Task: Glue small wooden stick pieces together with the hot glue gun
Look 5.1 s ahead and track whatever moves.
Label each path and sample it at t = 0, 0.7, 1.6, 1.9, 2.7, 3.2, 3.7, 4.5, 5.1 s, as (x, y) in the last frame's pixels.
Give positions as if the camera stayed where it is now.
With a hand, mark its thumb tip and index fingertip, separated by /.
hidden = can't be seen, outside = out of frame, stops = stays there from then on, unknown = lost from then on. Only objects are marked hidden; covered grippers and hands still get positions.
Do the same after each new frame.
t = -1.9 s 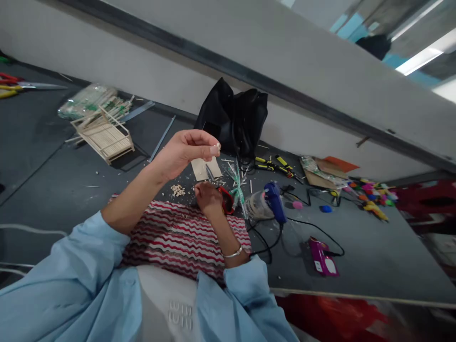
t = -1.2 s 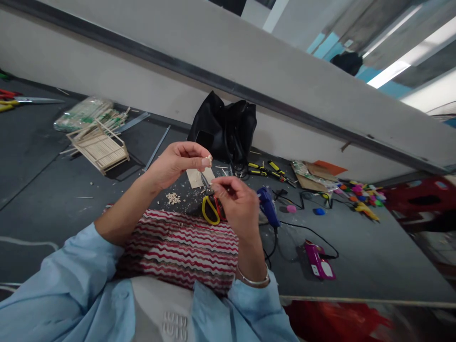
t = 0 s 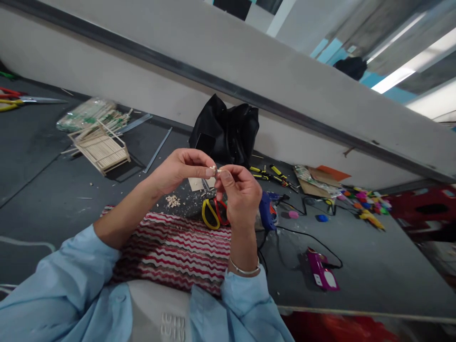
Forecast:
left hand: (218, 173)/(214, 169) (217, 176)/(214, 170) (218, 179)/(213, 173) (217, 181)/(214, 174) (215, 183)/(213, 177) (216, 176)/(213, 169) stops
right hand: (219, 168)/(218, 171) (218, 170)/(216, 172) (217, 174)/(215, 176) (218, 174)/(215, 177) (215, 178)/(213, 181) (223, 174)/(220, 168) (218, 174)/(215, 173) stops

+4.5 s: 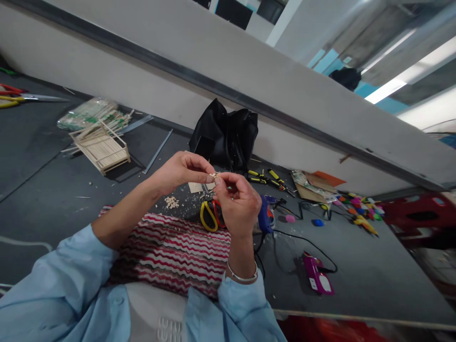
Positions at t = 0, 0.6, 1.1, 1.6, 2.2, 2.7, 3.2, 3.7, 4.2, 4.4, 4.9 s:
small flower-shaped cluster of wooden pieces: (214, 175) (213, 175) (204, 159) (201, 151) (206, 160) (208, 160) (210, 163) stops
blue hot glue gun: (264, 216) (264, 216) (264, 216) (264, 216) (270, 204) (250, 194) stops
left hand: (217, 182)/(214, 176) (217, 181)/(213, 175) (205, 163)/(203, 157) (202, 156)/(200, 152) (206, 162)/(206, 159) (207, 163)/(206, 159) (208, 167)/(208, 162) stops
right hand: (217, 177)/(214, 178) (216, 177)/(214, 176) (228, 182)/(221, 180) (240, 199)/(269, 181) (259, 209)/(265, 198) (251, 198)/(232, 202) (249, 194)/(230, 202) (247, 193)/(231, 202) (248, 193)/(232, 204) stops

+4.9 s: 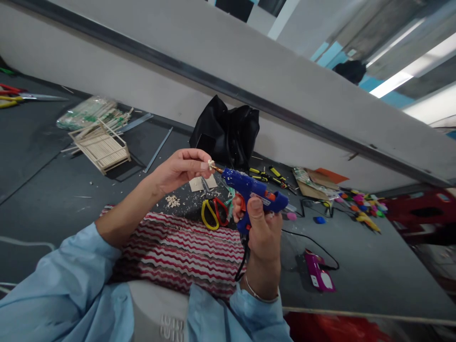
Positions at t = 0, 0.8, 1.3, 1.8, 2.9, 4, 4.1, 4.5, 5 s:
small flower-shaped cluster of wooden pieces: (211, 164) (205, 156) (206, 156) (208, 157) (217, 167) stops
blue hot glue gun: (252, 192) (267, 206) (268, 214) stops
left hand: (209, 168)/(210, 163) (205, 159)/(204, 156) (206, 158)/(204, 156) (208, 159)/(206, 157) (217, 169)/(214, 166) (218, 170)/(216, 167) stops
right hand: (249, 193)/(234, 206) (258, 206)/(270, 208) (255, 232)/(254, 232) (183, 203)/(179, 203) (229, 167)/(228, 169) (221, 168)/(230, 165) (221, 168)/(230, 165) (219, 170)/(229, 166) (218, 171)/(227, 168)

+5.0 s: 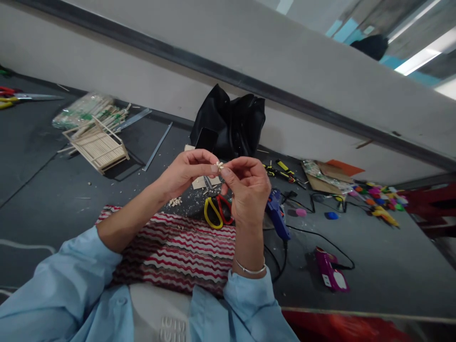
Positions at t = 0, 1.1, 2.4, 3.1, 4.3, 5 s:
right hand: (219, 168)/(230, 164) (221, 165)/(225, 160) (225, 163)/(226, 161) (242, 159)/(238, 172) (233, 163)/(228, 169) (229, 167)/(223, 164)

